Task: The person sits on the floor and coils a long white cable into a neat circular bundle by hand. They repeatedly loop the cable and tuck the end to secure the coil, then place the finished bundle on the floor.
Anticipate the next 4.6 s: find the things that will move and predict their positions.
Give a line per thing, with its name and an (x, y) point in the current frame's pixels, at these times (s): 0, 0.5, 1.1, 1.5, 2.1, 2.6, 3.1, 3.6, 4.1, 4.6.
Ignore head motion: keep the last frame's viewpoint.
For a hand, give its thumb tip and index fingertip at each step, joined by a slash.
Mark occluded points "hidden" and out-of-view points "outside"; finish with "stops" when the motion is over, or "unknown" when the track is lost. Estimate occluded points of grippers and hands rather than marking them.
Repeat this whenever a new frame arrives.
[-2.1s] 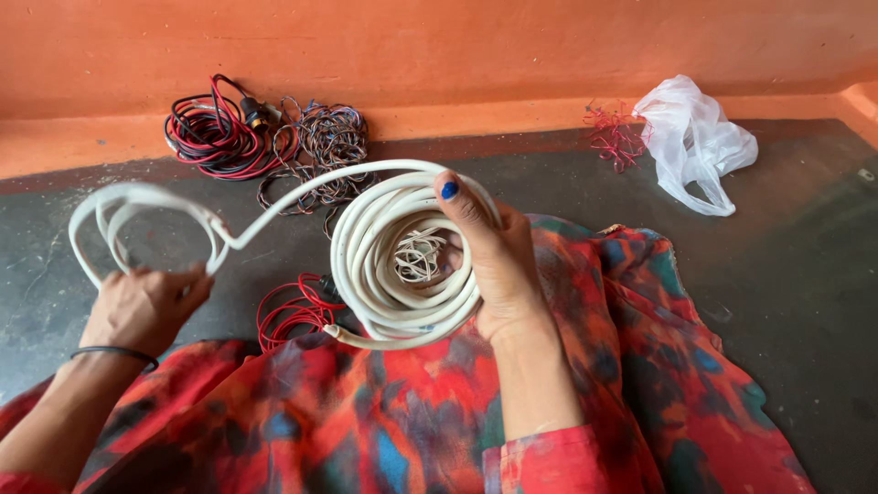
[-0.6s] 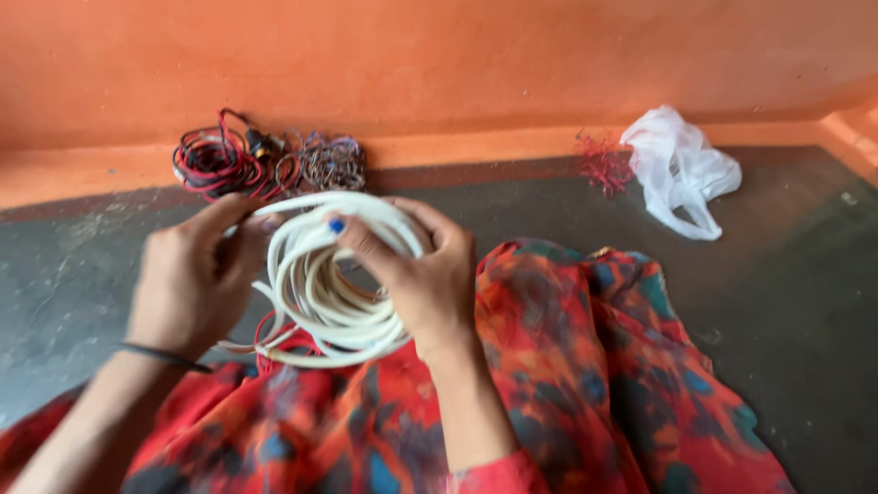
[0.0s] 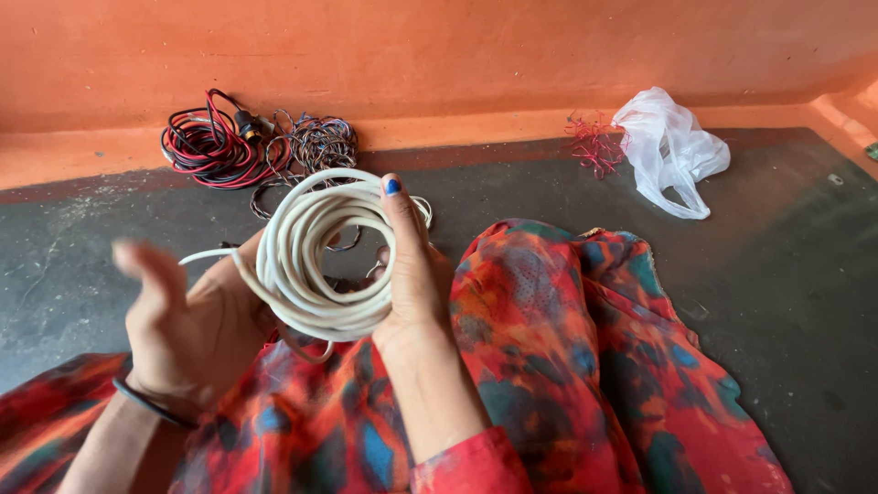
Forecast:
long thick white cable coil: (329, 255) (312, 262) (299, 290) (293, 311) (295, 320) (335, 300) (334, 294) (341, 291) (329, 295) (303, 327)
left hand: (122, 260)/(321, 218) (312, 267)/(303, 248) (288, 280)/(275, 255) (300, 287)/(294, 271) (294, 283)/(284, 269) (268, 242)/(290, 262) (290, 228)/(275, 219) (336, 289)/(326, 265) (308, 294)/(283, 274) (295, 316)/(285, 268)
right hand: (396, 184)/(377, 200) (354, 209)/(355, 202) (339, 174)/(394, 131) (257, 229)/(279, 226) (274, 265)/(272, 274) (337, 241)/(330, 252) (349, 235)/(345, 249) (381, 231)/(369, 243) (346, 238)/(349, 246) (263, 277)/(299, 269)

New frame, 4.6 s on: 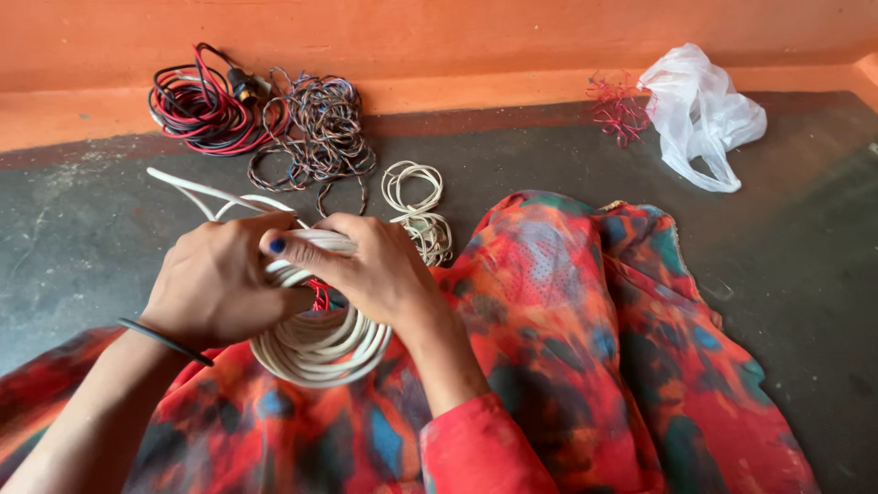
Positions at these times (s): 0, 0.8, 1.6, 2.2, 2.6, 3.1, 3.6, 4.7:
long thick white cable coil: (320, 309) (335, 279) (341, 272) (339, 281) (322, 258) (324, 294) (328, 292) (343, 245)
left hand: (311, 298)/(299, 245) (247, 240)/(280, 230) (248, 237)/(304, 234) (318, 281)/(319, 279) (298, 256)/(291, 253) (317, 273)/(293, 268) (320, 271)/(312, 254) (336, 243)/(337, 221)
right hand: (277, 258)/(314, 246) (327, 227)/(339, 226) (373, 203)/(372, 208) (362, 214)/(362, 216) (364, 212)/(382, 199) (323, 232)/(318, 217) (312, 245)/(316, 229) (379, 189)/(383, 178)

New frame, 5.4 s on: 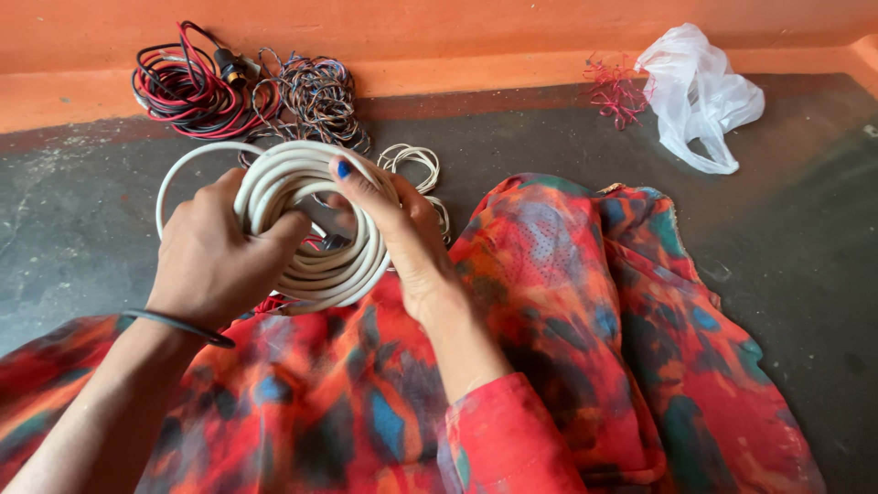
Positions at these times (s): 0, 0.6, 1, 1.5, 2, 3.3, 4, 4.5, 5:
long thick white cable coil: (316, 225) (326, 281) (333, 288) (334, 196) hidden hidden outside outside outside
left hand: (297, 219)/(271, 203) (325, 259)/(318, 225) (320, 269)/(319, 227) (300, 174)/(316, 131) unknown
right hand: (339, 179)/(339, 170) (300, 252)/(320, 216) (302, 258)/(315, 247) (297, 144)/(316, 136) unknown

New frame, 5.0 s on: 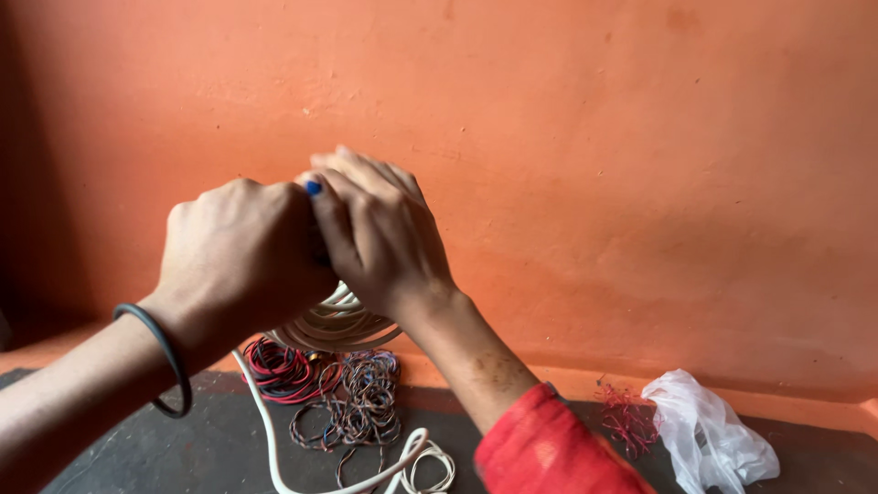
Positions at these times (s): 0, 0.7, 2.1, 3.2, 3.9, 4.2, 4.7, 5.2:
long thick white cable coil: (332, 274) (311, 357) (367, 417) (356, 484) (352, 462) (370, 464) (363, 469) outside
left hand: (324, 241)/(291, 250) (307, 338)/(309, 310) (375, 419)/(358, 394) (342, 479)/(347, 455) (354, 456)/(372, 424) (349, 420)/(355, 423) (334, 413)/(328, 419) (275, 480)/(284, 491)
right hand: (314, 182)/(318, 177) (289, 310)/(302, 292) (417, 375)/(400, 414) (337, 431)/(336, 418) (358, 431)/(373, 410) (371, 429)/(381, 419) (383, 432)/(391, 432) (346, 489)/(369, 469)

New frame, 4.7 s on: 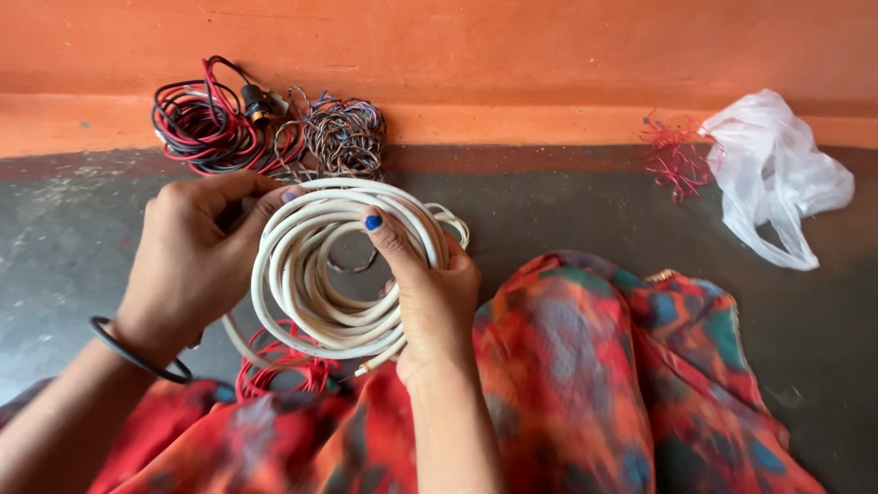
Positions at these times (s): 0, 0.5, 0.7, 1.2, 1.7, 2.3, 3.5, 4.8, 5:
long thick white cable coil: (348, 269) (303, 370) (307, 402) (320, 399) (296, 390) (281, 462) (319, 422) (266, 405) (290, 475)
left hand: (287, 193)/(282, 200) (174, 321)/(224, 312) (304, 426)/(272, 339) (294, 398)/(286, 382) (281, 380)/(271, 338) (299, 423)/(310, 347) (78, 449)/(275, 355) (244, 401)/(224, 383) (278, 432)/(256, 388)
right hand: (370, 220)/(385, 217) (311, 327)/(350, 287) (331, 353)/(361, 316) (337, 371)/(363, 332) (347, 346)/(404, 285) (252, 429)/(286, 365) (365, 345)/(370, 349) (257, 416)/(298, 336) (218, 450)/(302, 297)

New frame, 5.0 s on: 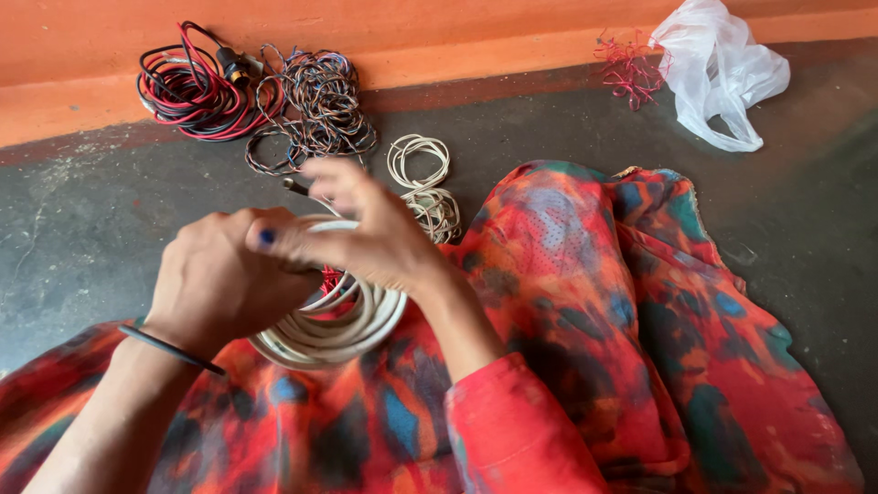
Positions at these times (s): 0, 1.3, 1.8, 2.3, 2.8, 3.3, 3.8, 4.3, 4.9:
long thick white cable coil: (327, 292) (371, 239) (372, 247) (347, 248) (343, 240) (335, 245) (302, 238) (298, 252) (311, 289)
left hand: (312, 267)/(289, 242) (261, 205)/(281, 229) (255, 224)/(267, 212) (250, 208)/(262, 195) (250, 207)/(286, 218) (337, 260)/(318, 244) (291, 246)/(288, 234) (271, 240)/(249, 221) (298, 272)/(284, 237)
right hand: (275, 242)/(311, 165) (387, 169)/(373, 180) (376, 182)/(368, 187) (350, 187)/(349, 193) (374, 170)/(364, 180) (368, 180)/(362, 181) (344, 176)/(336, 182) (353, 209)/(380, 154) (314, 286)/(296, 214)

